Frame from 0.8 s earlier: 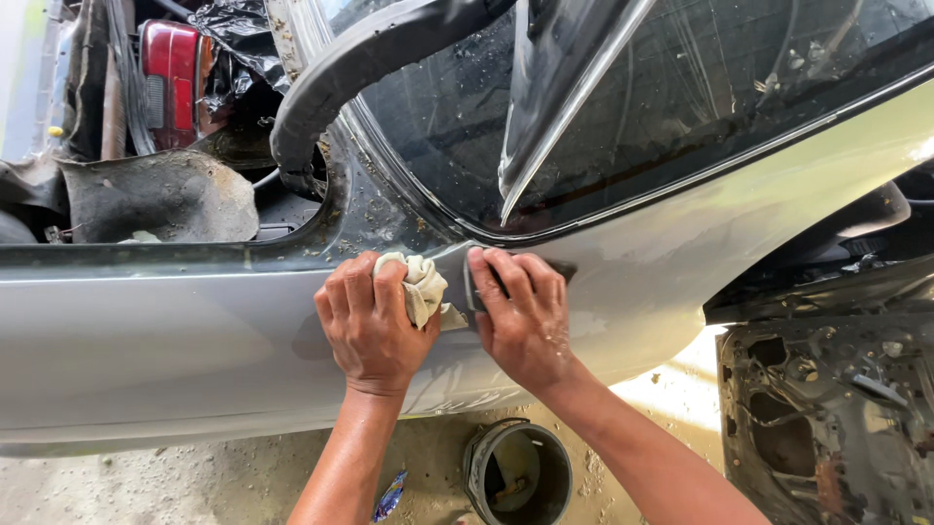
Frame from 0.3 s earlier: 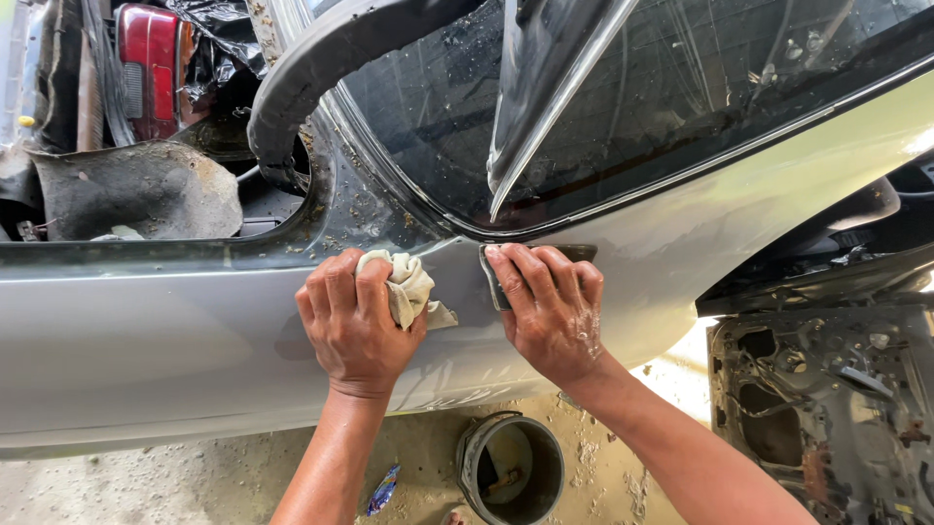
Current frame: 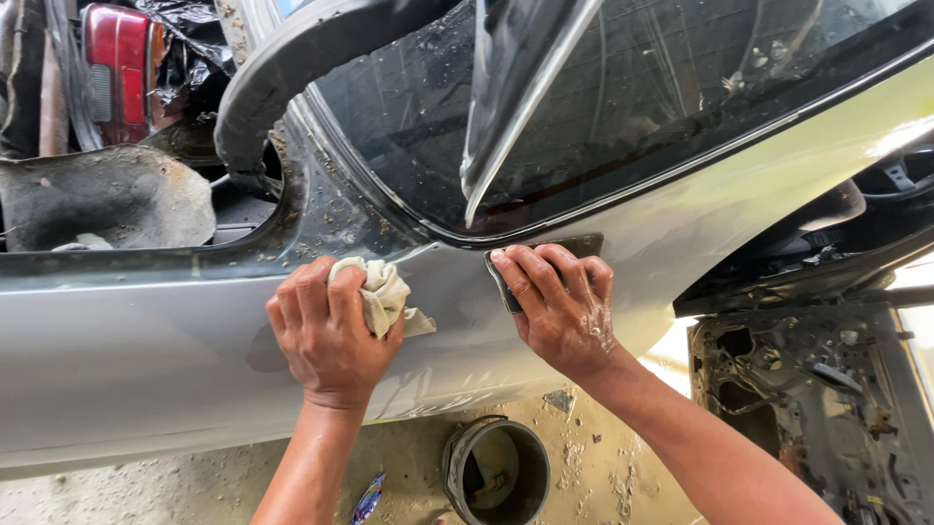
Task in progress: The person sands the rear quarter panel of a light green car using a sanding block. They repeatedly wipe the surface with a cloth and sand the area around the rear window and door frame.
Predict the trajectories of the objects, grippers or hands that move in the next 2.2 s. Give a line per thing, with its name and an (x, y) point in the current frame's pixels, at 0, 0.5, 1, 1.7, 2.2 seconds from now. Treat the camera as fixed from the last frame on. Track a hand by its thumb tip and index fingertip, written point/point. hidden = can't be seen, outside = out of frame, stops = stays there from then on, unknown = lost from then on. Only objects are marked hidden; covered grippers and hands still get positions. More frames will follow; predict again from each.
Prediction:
dark sanding block: (543, 267) (674, 214) (589, 243) (619, 235) (562, 262)
right hand: (512, 291)/(496, 263) (643, 254)/(617, 223) (559, 286)/(530, 261) (578, 276)/(565, 246) (544, 304)/(542, 267)

